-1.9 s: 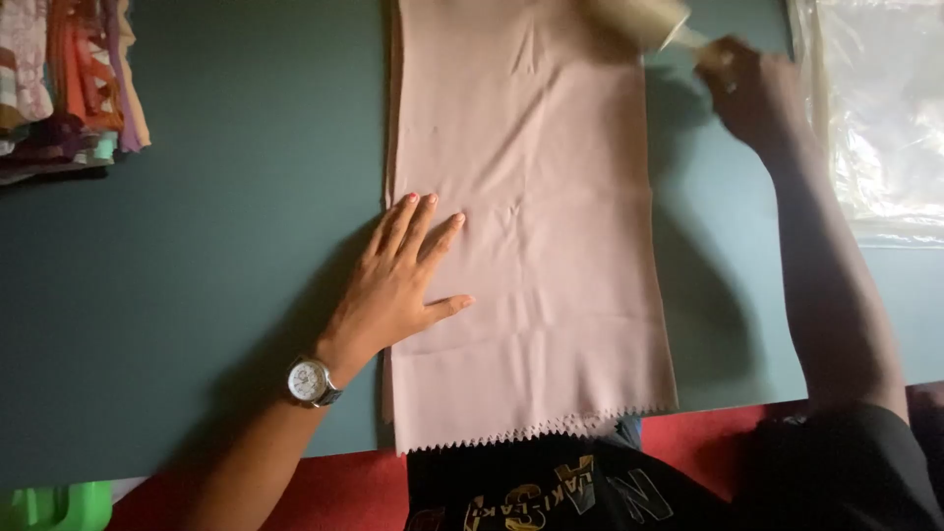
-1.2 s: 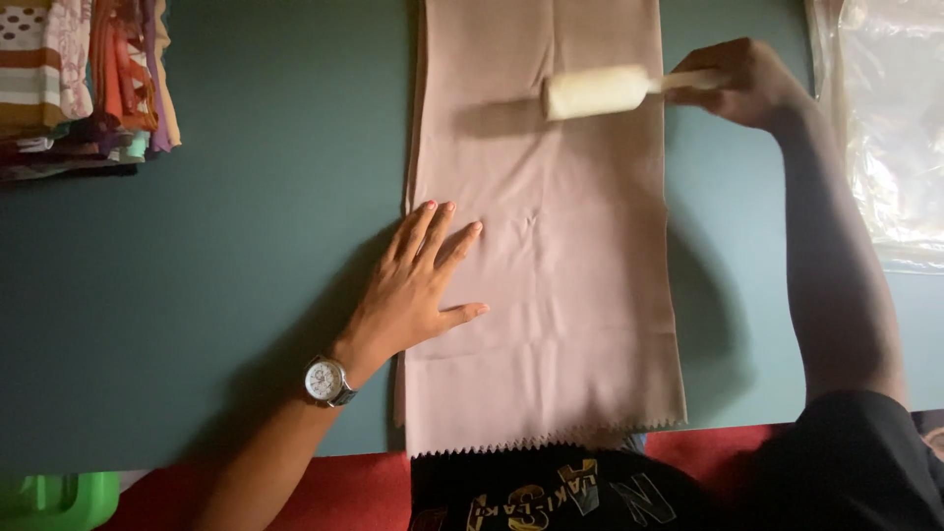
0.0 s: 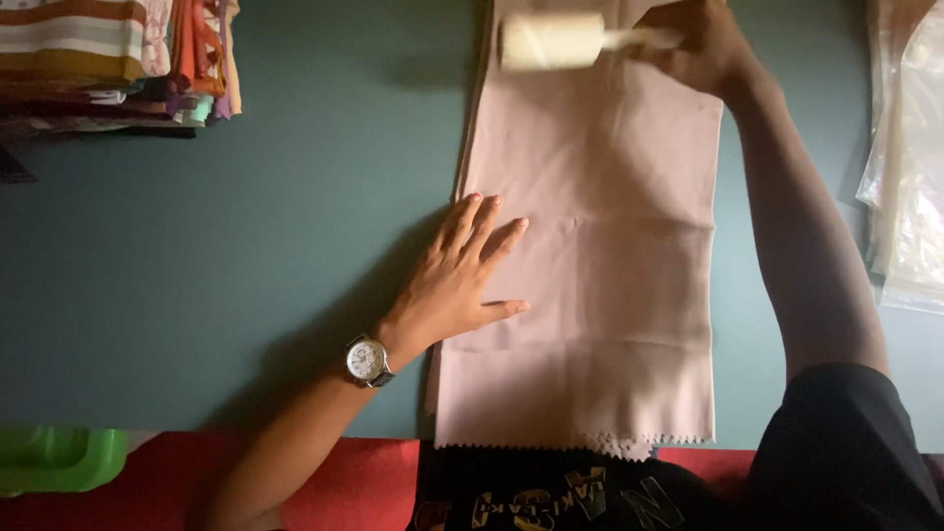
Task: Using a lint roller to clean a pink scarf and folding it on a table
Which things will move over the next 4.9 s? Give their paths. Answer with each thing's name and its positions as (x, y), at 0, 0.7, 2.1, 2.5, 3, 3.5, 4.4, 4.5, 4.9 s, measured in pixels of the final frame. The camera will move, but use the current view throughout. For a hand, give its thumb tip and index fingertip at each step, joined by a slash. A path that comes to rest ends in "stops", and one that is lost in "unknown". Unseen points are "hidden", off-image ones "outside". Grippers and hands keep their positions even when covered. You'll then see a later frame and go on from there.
pink scarf: (587, 209) (587, 209) (587, 209) (587, 209) (587, 209) (582, 223) (587, 225) (588, 225) (597, 228)
cream lint roller: (584, 40) (595, 113) (865, 222) (841, 222) (866, 239) stops
left hand: (525, 306)/(523, 220) (463, 217)/(489, 180) (477, 225)/(460, 177) (468, 218)/(449, 196) (481, 205)/(454, 192) (461, 195)/(445, 178) (479, 217)/(486, 189) (475, 219)/(483, 187) (471, 216)/(483, 191)
right hand: (623, 61)/(626, 53) (643, 142)/(645, 133) (857, 297)/(862, 286) (827, 284)/(845, 279) (670, 218)/(715, 207) (680, 222)/(706, 188) (698, 232)/(696, 210) (695, 233)/(697, 208) (716, 235)/(712, 216)

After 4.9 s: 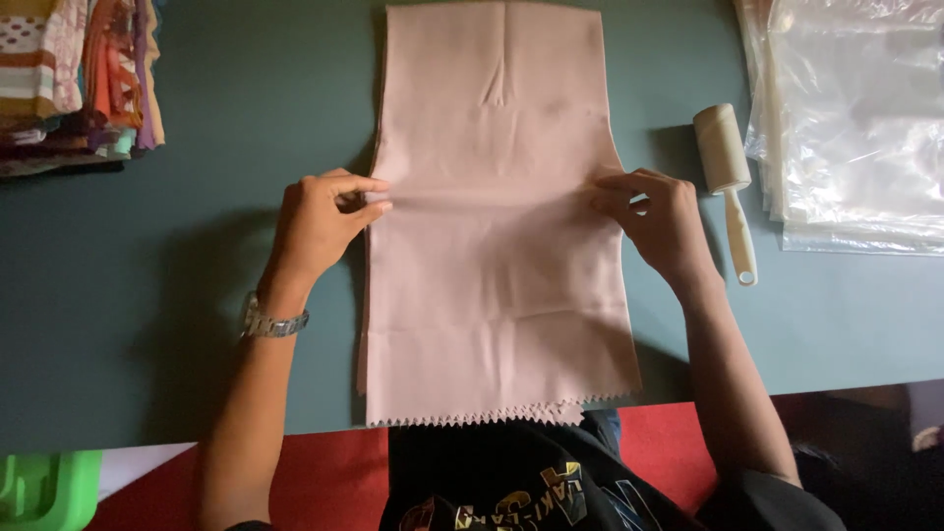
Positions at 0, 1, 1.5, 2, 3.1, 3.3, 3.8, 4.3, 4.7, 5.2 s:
pink scarf: (497, 207) (535, 204) (519, 184) (515, 237) (510, 235) (510, 235) (510, 234) (509, 229) (511, 259) (522, 237)
left hand: (379, 210)/(386, 185) (311, 120)/(287, 104) (379, 301)/(381, 303) (410, 353)/(405, 352) (480, 296)/(486, 235) (476, 296)/(486, 237) (476, 296)/(485, 233) (505, 318)/(487, 246) (471, 259)/(478, 192) (453, 268)/(424, 243)
right hand: (605, 198)/(599, 182) (797, 97)/(788, 128) (687, 270)/(697, 263) (619, 353)/(628, 330) (532, 272)/(548, 191) (530, 273)/(546, 194) (530, 272)/(545, 194) (549, 314)/(532, 229) (539, 289)/(558, 218) (553, 224)/(565, 155)

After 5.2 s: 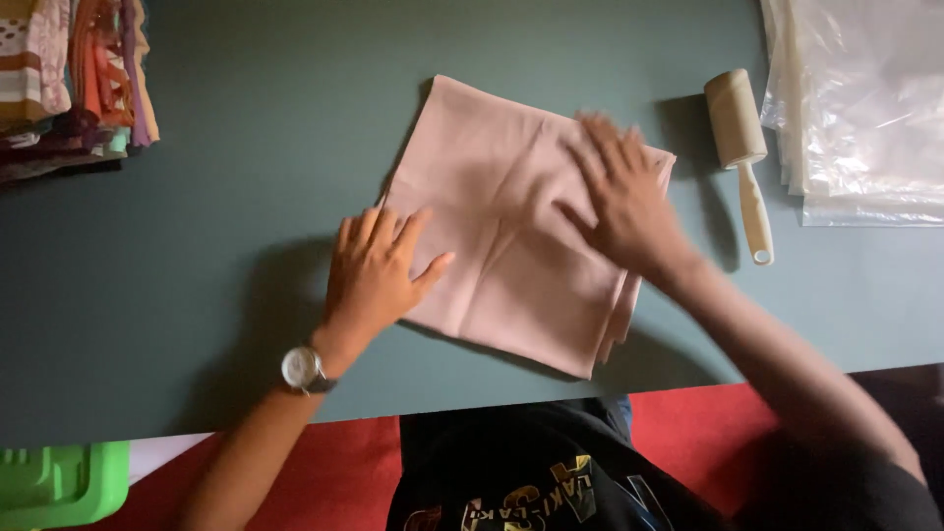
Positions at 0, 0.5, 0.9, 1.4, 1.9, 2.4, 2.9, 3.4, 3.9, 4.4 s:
pink scarf: (519, 224) (505, 216) (515, 217) (510, 207) stops
cream lint roller: (743, 155) (743, 155) (743, 155) (743, 155) (743, 155) (741, 148) (612, 158) (564, 180) (496, 170) (452, 173)
left hand: (450, 257)/(420, 233) (469, 304)/(439, 231) (448, 217)/(424, 137) (439, 214)/(414, 137) (399, 172)/(392, 135) (401, 173)/(394, 130) (508, 282)/(510, 202) (503, 288)/(499, 197) (384, 163)/(387, 129) (375, 164)/(382, 132)
right hand: (552, 209)/(563, 136) (534, 229)/(521, 137) (515, 293)/(536, 180) (523, 280)/(540, 166) (719, 187)/(764, 132) (757, 183)/(764, 132) (610, 190)/(641, 132) (585, 212)/(581, 153) (541, 193)/(519, 162) (510, 189)/(502, 181)

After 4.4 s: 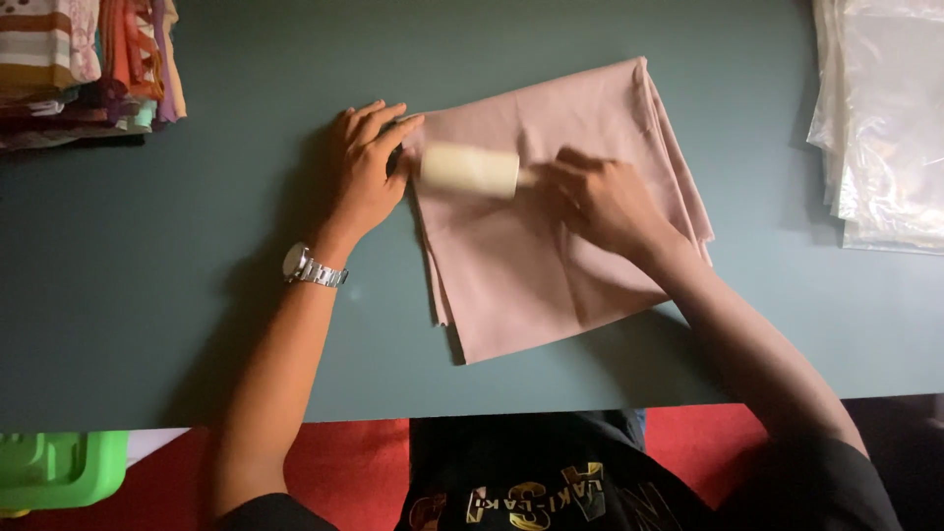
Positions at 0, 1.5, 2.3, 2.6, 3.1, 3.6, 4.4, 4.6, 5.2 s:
cream lint roller: (501, 173) (631, 317) (680, 207) (703, 256) (675, 164) (694, 132) (729, 88) (677, 117) (763, 74)
left hand: (409, 155)/(418, 122) (404, 147)/(421, 117) (405, 146)/(421, 116) (404, 146)/(421, 116) (510, 235)/(502, 152) (493, 209)/(469, 127) (476, 187)/(443, 120) (470, 183)/(439, 120) (468, 183)/(432, 114)
right hand: (553, 192)/(545, 182) (662, 304)/(651, 296) (719, 191)/(722, 217) (749, 235)/(749, 251) (702, 195)/(703, 179) (728, 164)/(720, 139) (743, 140)/(745, 119) (708, 154)/(704, 134) (768, 129)/(775, 100)

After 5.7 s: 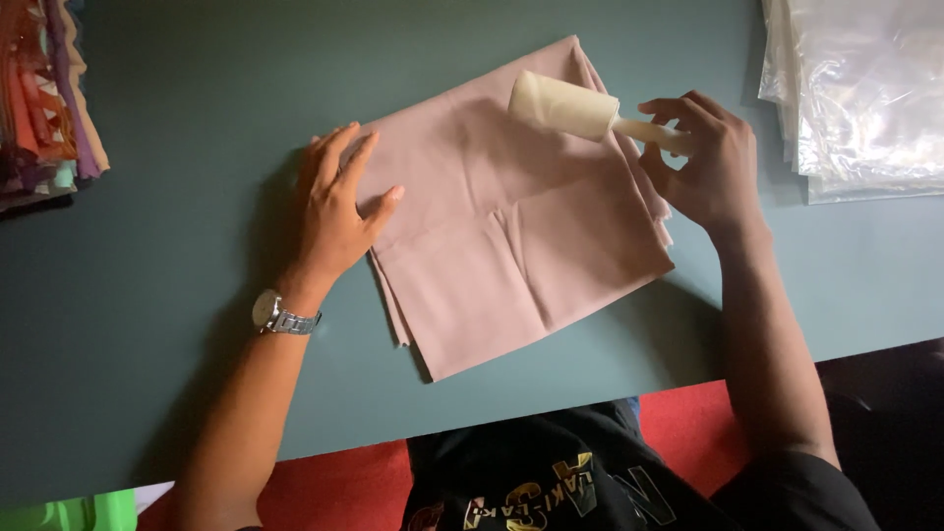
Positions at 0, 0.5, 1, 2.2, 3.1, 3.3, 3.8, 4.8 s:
cream lint roller: (597, 117) (646, 66) (580, 95) (498, 263) (577, 174) (595, 257) (604, 273) (503, 335)
left hand: (396, 186)/(374, 134) (399, 191)/(377, 135) (399, 187)/(371, 133) (362, 172)/(356, 134) (375, 176)/(356, 134) (375, 176)/(356, 135) (369, 173)/(356, 131) (366, 174)/(351, 135)
right hand: (654, 141)/(641, 117) (680, 120)/(682, 93) (618, 143)/(617, 116) (547, 233)/(566, 236) (636, 153)/(651, 175) (630, 205)/(650, 207) (634, 209)/(661, 218) (545, 315)/(539, 292)

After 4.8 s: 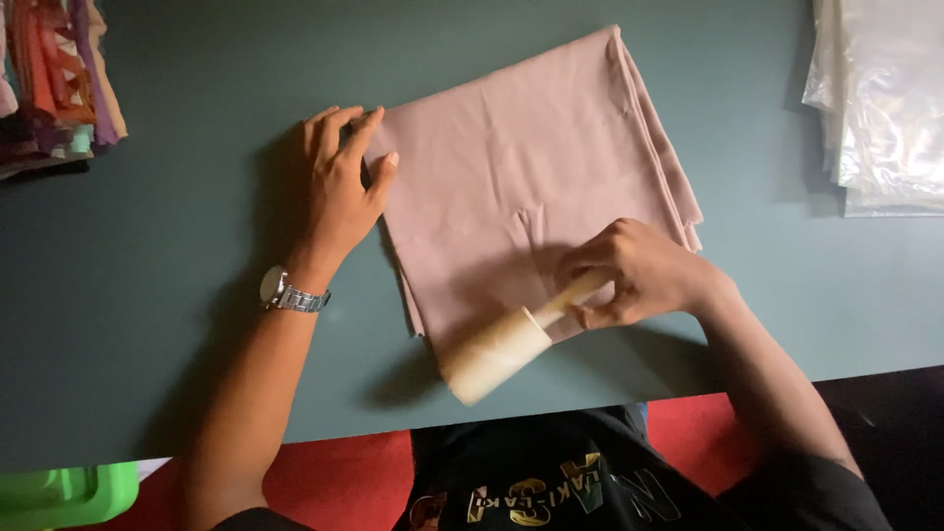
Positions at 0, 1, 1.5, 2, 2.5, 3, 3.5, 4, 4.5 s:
cream lint roller: (525, 332) (511, 332) (512, 341) (513, 342) (525, 333) (515, 316) (513, 316) (545, 277) (591, 251)
right hand: (571, 314)/(565, 290) (571, 315)/(587, 302) (556, 323)/(562, 311) (556, 333)/(576, 304) (544, 300)/(558, 278) (547, 308)/(557, 269) (543, 295)/(566, 270) (573, 244)/(595, 235) (623, 195)/(662, 208)

